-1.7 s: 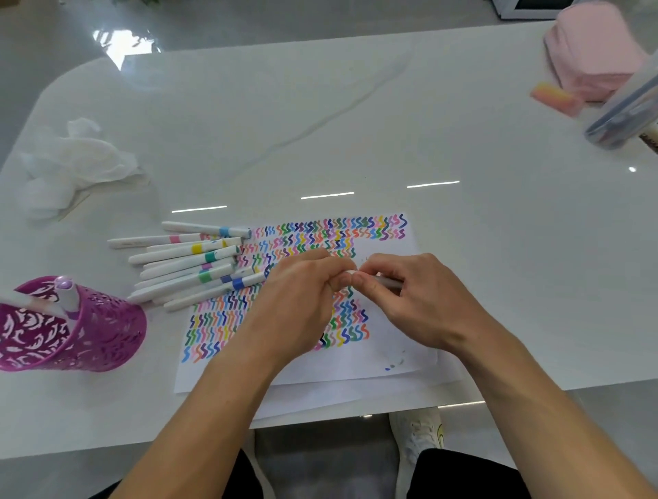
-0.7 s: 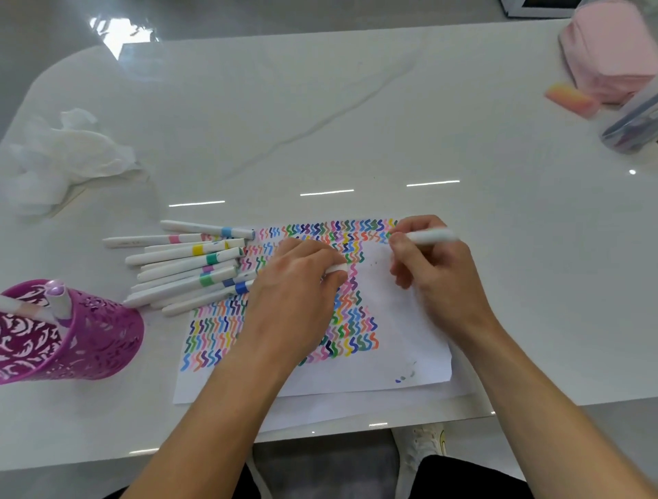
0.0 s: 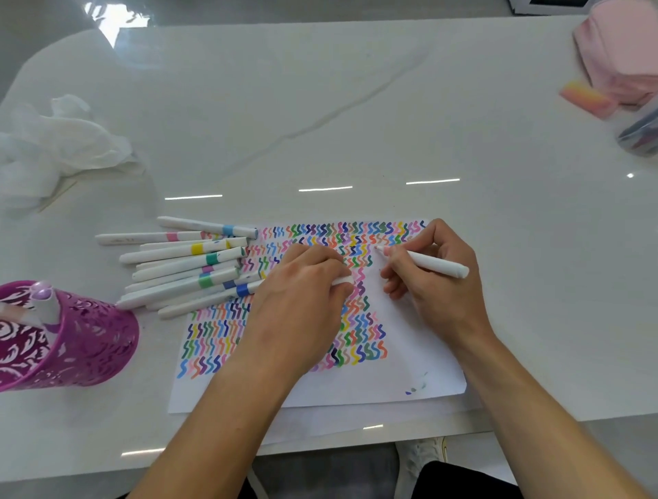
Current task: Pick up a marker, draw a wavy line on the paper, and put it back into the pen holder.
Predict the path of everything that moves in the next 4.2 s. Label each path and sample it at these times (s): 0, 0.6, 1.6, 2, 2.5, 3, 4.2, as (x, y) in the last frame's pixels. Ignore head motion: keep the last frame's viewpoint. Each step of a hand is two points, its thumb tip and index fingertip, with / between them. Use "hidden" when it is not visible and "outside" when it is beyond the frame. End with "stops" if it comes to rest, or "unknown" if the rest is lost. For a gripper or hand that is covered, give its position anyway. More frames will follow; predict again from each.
white marker with salmon pink band: (425, 261) (421, 265) (438, 242) (439, 234) (407, 243) (383, 241) (124, 282)
left hand: (349, 281)/(350, 272) (346, 281)/(348, 271) (345, 278)/(345, 268) (338, 264)/(341, 252) (324, 265)/(346, 262) (330, 270)/(351, 286) (73, 271)/(86, 224)
right hand: (389, 245)/(408, 256) (384, 248)/(404, 260) (399, 238)/(408, 233) (414, 233)/(404, 231) (380, 244)/(376, 248) (366, 239)/(362, 254) (382, 243)/(376, 250)

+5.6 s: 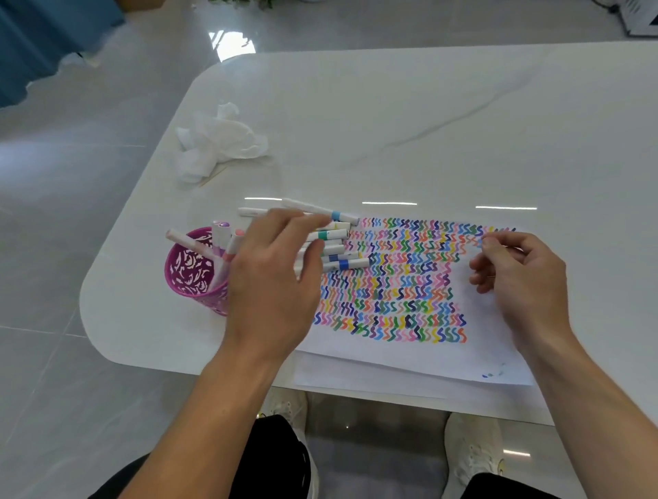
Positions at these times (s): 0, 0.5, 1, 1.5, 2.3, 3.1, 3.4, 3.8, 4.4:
white marker with royal blue band: (329, 266) (334, 268) (367, 262) (448, 279) (492, 288) (502, 289) (507, 284) (498, 276) (539, 266)
left hand: (313, 239)/(322, 214) (343, 267)/(345, 252) (373, 257)/(374, 258) (429, 255)/(446, 223) (466, 273)/(473, 279) (459, 269)/(474, 269) (453, 254)/(459, 253) (437, 247)/(441, 244) (433, 256)/(440, 255)
right hand: (489, 237)/(483, 238) (494, 239)/(488, 238) (491, 242)/(484, 244) (448, 265)/(437, 264) (478, 279)/(463, 290) (471, 273)/(508, 309) (493, 261)/(490, 280) (512, 264)/(485, 253) (505, 254)/(513, 251)

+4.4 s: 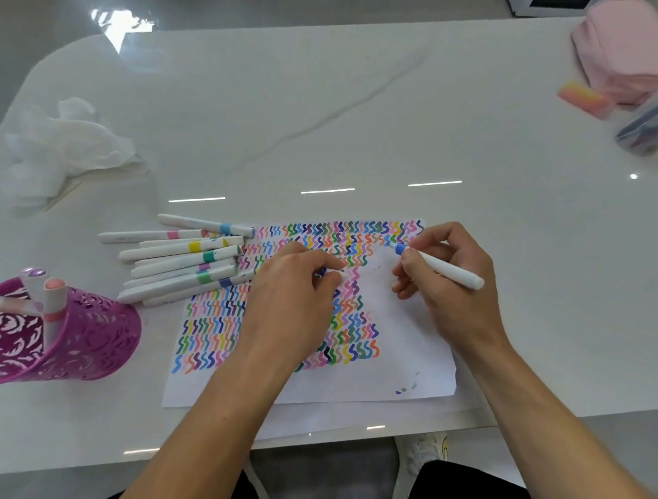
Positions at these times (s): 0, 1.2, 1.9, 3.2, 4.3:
white marker with royal blue band: (438, 265) (418, 271) (421, 247) (411, 228) (400, 240)
left hand: (336, 265)/(344, 261) (332, 261)/(338, 254) (334, 250)/(343, 245) (341, 257)/(363, 254) (340, 248)/(357, 241)
right hand: (406, 254)/(414, 250) (387, 262)/(397, 265) (382, 252)/(385, 236) (417, 210)/(393, 226) (408, 225)/(372, 235)

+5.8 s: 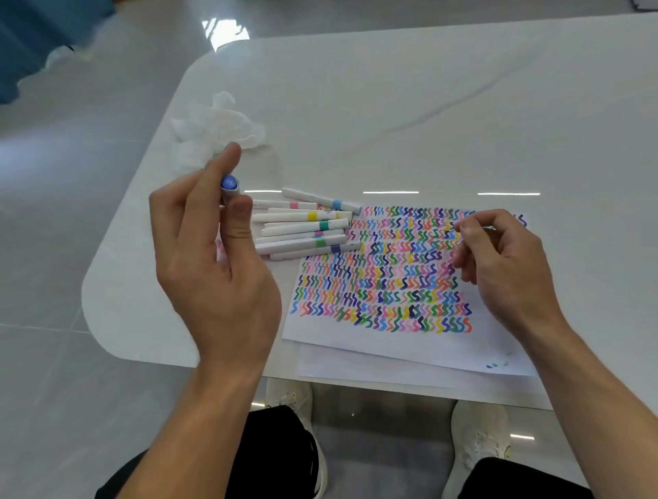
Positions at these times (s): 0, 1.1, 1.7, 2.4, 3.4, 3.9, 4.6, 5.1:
white marker with royal blue band: (229, 191) hidden (225, 248) stops
white marker with slate blue band: (315, 252) (315, 252) (323, 260) (332, 261) (456, 258) (520, 265) (514, 279) (513, 278)
left hand: (231, 192)/(229, 152) (274, 227)/(271, 186) (318, 245)/(322, 238) (338, 260)/(340, 251) (454, 245)/(486, 195) (480, 257)/(484, 250) (480, 266)/(483, 264) (471, 262)/(480, 261)
right hand: (467, 219)/(457, 231) (461, 221)/(451, 231) (477, 230)/(470, 245) (484, 254)/(480, 271) (465, 267)/(463, 266) (492, 261)/(490, 256) (493, 265)/(504, 291) (483, 261)/(525, 303)

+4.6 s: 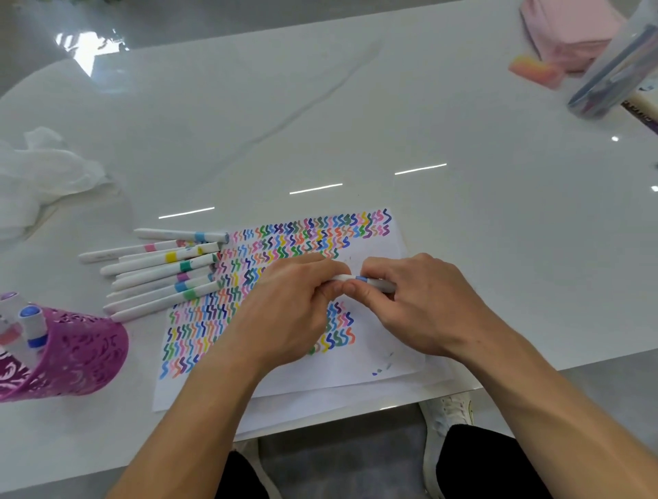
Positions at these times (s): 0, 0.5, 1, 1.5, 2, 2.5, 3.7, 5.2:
white marker with slate blue band: (374, 283) (372, 283) (398, 236) (411, 254) (389, 256) (388, 255) (420, 208) (390, 228)
left hand: (343, 277)/(350, 271) (335, 274)/(346, 269) (316, 247)/(319, 236) (343, 269)/(350, 259) (341, 283)/(350, 274) (343, 280)/(351, 271) (313, 250)/(325, 234) (332, 248)/(343, 231)
right hand: (347, 276)/(374, 293) (337, 275)/(390, 303) (394, 231)/(385, 222) (383, 228)/(368, 250) (368, 246)/(370, 246) (365, 246)/(366, 249) (405, 196)/(385, 204) (373, 219)/(373, 234)

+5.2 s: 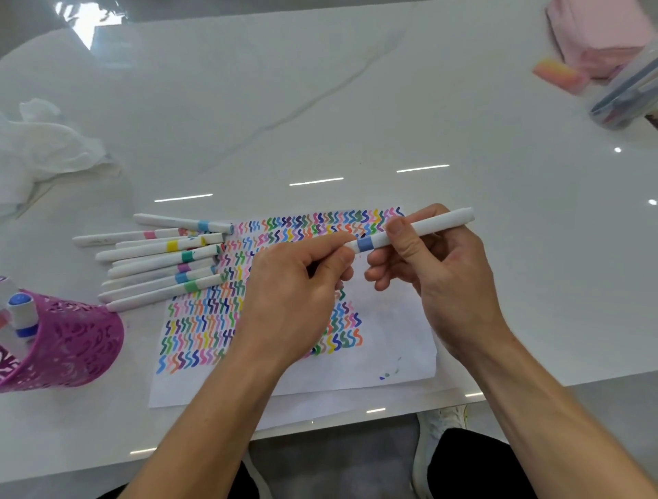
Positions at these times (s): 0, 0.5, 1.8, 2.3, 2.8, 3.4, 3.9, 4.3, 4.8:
white marker with slate blue band: (408, 230) (388, 225) (83, 243) (46, 260) (26, 292) (1, 332) stops
white marker with light green band: (164, 293) (164, 293) (164, 293) (164, 293) (164, 293) (164, 293) (212, 288) (232, 266) (311, 253)
left hand: (347, 248)/(359, 230) (343, 236)/(358, 230) (12, 269)/(30, 212) (23, 320)/(22, 249) (72, 296)/(24, 239) (177, 286)/(191, 256) (205, 280)/(212, 266) (235, 258)/(235, 253) (298, 236)/(299, 210)
right hand: (392, 220)/(391, 236) (384, 213)/(366, 236) (376, 220)/(379, 236) (379, 217)/(380, 234) (379, 218)/(379, 235) (378, 217)/(379, 236) (378, 218)/(378, 237) (379, 217)/(380, 238) (309, 272)/(309, 232)

